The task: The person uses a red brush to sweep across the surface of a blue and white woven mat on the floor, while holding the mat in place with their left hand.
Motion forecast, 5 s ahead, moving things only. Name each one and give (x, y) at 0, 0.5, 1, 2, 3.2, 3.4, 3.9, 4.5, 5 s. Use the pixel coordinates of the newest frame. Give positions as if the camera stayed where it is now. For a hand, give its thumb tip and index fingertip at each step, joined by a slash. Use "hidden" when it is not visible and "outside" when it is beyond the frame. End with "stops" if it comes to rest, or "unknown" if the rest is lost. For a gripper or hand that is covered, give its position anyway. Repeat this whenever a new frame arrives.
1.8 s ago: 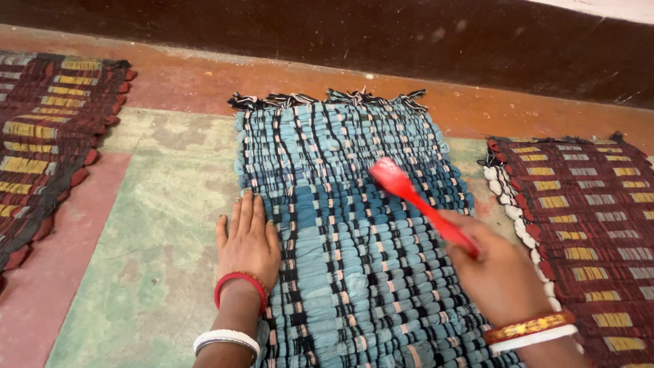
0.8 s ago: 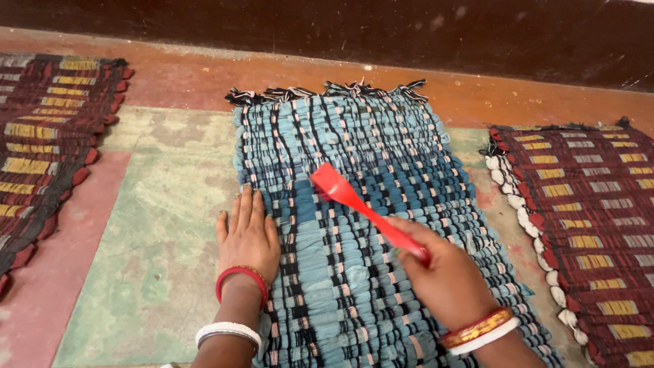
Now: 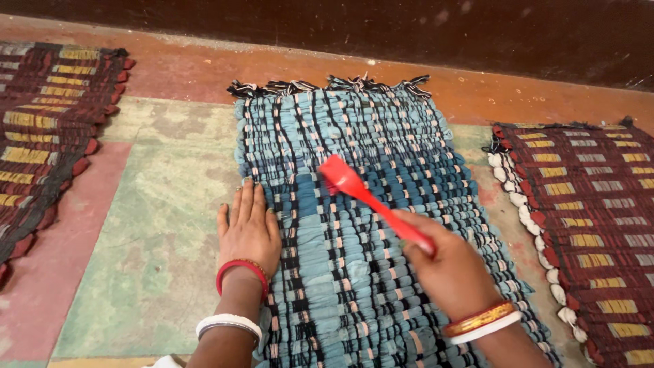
red plastic brush: (376, 205) (447, 188) (446, 190) (449, 193) (419, 198) (456, 192) (364, 205) (493, 192) (478, 190)
right hand: (401, 249)/(398, 221) (473, 224)/(472, 195) (465, 223)/(464, 201) (475, 231)/(473, 204) (448, 239)/(443, 208) (482, 228)/(484, 204) (397, 250)/(388, 212) (513, 223)/(515, 198) (500, 224)/(501, 198)

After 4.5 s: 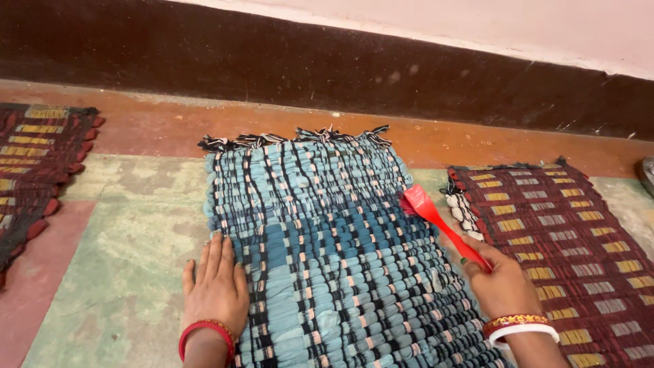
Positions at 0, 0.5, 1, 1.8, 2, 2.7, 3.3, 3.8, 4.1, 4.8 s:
red plastic brush: (447, 230) (433, 228) (402, 227) (350, 223) (289, 238) (312, 240) (312, 241) (304, 242) (264, 245) (273, 244)
left hand: (237, 266)/(224, 238) (235, 266)/(221, 238) (234, 265)/(221, 238) (232, 259)/(218, 230) (223, 257)/(208, 233) (221, 258)/(202, 236) (222, 257)/(204, 235) (222, 255)/(201, 233) (224, 254)/(198, 232) (220, 256)/(208, 229)
right hand: (465, 259)/(466, 235) (454, 261)/(454, 235) (426, 260)/(422, 236) (373, 260)/(373, 234) (317, 276)/(314, 243) (341, 285)/(340, 250) (340, 281)/(339, 248) (330, 279)/(328, 246) (291, 291)/(291, 255) (296, 280)/(294, 238)

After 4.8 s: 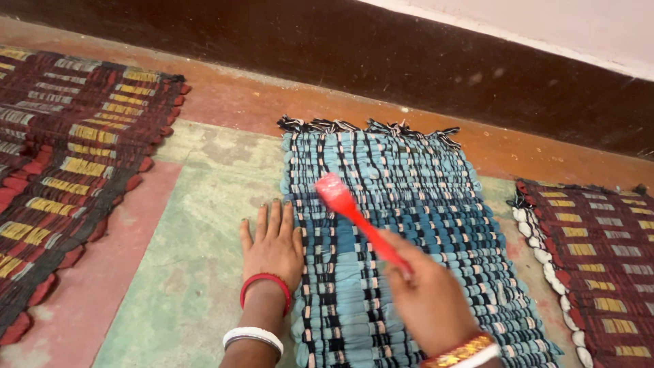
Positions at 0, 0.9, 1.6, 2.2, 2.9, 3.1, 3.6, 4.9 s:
red plastic brush: (364, 226) (363, 230) (378, 226) (382, 222) (403, 211) (390, 221) (446, 216) (433, 224)
left hand: (296, 230)/(286, 203) (297, 229)/(289, 201) (324, 219)/(312, 190) (324, 219)/(312, 190) (324, 220)/(315, 193) (319, 217)/(312, 191) (321, 227)/(314, 200) (321, 230)/(310, 201)
right hand: (386, 264)/(384, 223) (390, 273)/(386, 235) (405, 268)/(404, 240) (415, 260)/(407, 231) (429, 248)/(421, 219) (423, 257)/(413, 232) (476, 250)/(473, 229) (468, 260)/(455, 234)

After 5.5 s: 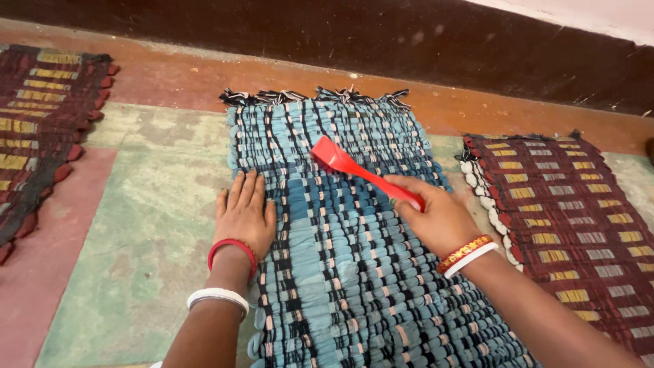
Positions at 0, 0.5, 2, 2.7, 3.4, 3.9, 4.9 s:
red plastic brush: (369, 176) (422, 174) (419, 176) (422, 175) (427, 173) (452, 177) (432, 170)
right hand: (399, 206)/(393, 183) (449, 201)/(446, 178) (442, 202)/(441, 179) (444, 201)/(443, 181) (455, 205)/(453, 183) (481, 203)/(473, 184) (456, 197)/(453, 176)

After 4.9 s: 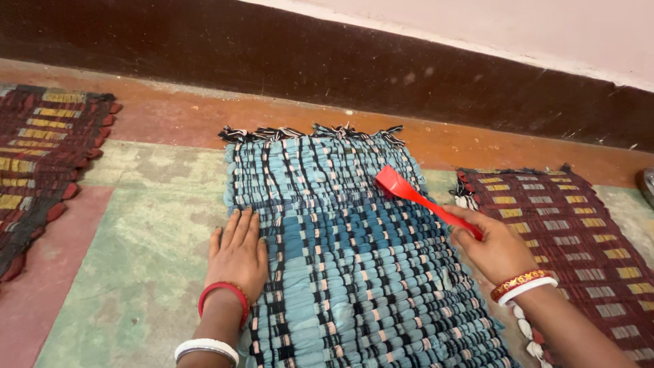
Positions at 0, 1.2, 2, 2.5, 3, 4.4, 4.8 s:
red plastic brush: (429, 205) (280, 202) (293, 205) (333, 209) (301, 219) (295, 217) (343, 207)
left hand: (261, 241)/(253, 214) (238, 223)/(219, 200) (239, 225)/(221, 202) (239, 226)/(224, 200) stops
right hand: (454, 233)/(450, 211) (306, 231)/(305, 206) (312, 229)/(318, 207) (356, 235)/(353, 208) (324, 248)/(325, 221) (321, 248)/(316, 217) (365, 238)/(363, 211)

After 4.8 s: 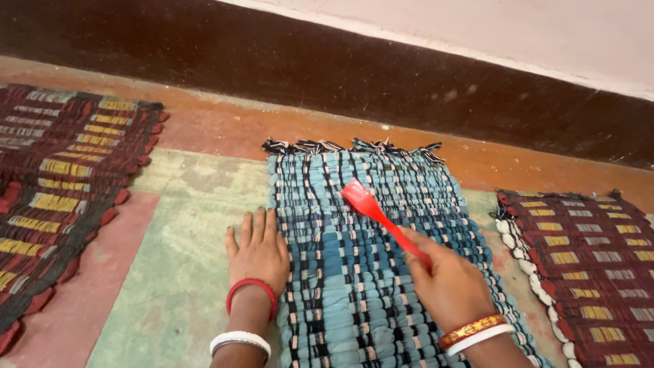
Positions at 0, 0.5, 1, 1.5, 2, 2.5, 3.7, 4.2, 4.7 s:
red plastic brush: (387, 224) (402, 231) (392, 226) (434, 218) (470, 222) (443, 223) (455, 214) (495, 220) (498, 226)
left hand: (280, 238)/(269, 210) (278, 238)/(267, 210) (327, 230)/(317, 203) stops
right hand: (410, 258)/(407, 230) (430, 267)/(424, 240) (417, 256)/(416, 235) (459, 247)/(452, 224) (496, 250)/(492, 230) (470, 252)/(466, 232) (480, 245)/(476, 223) (520, 250)/(513, 227) (523, 257)/(522, 236)

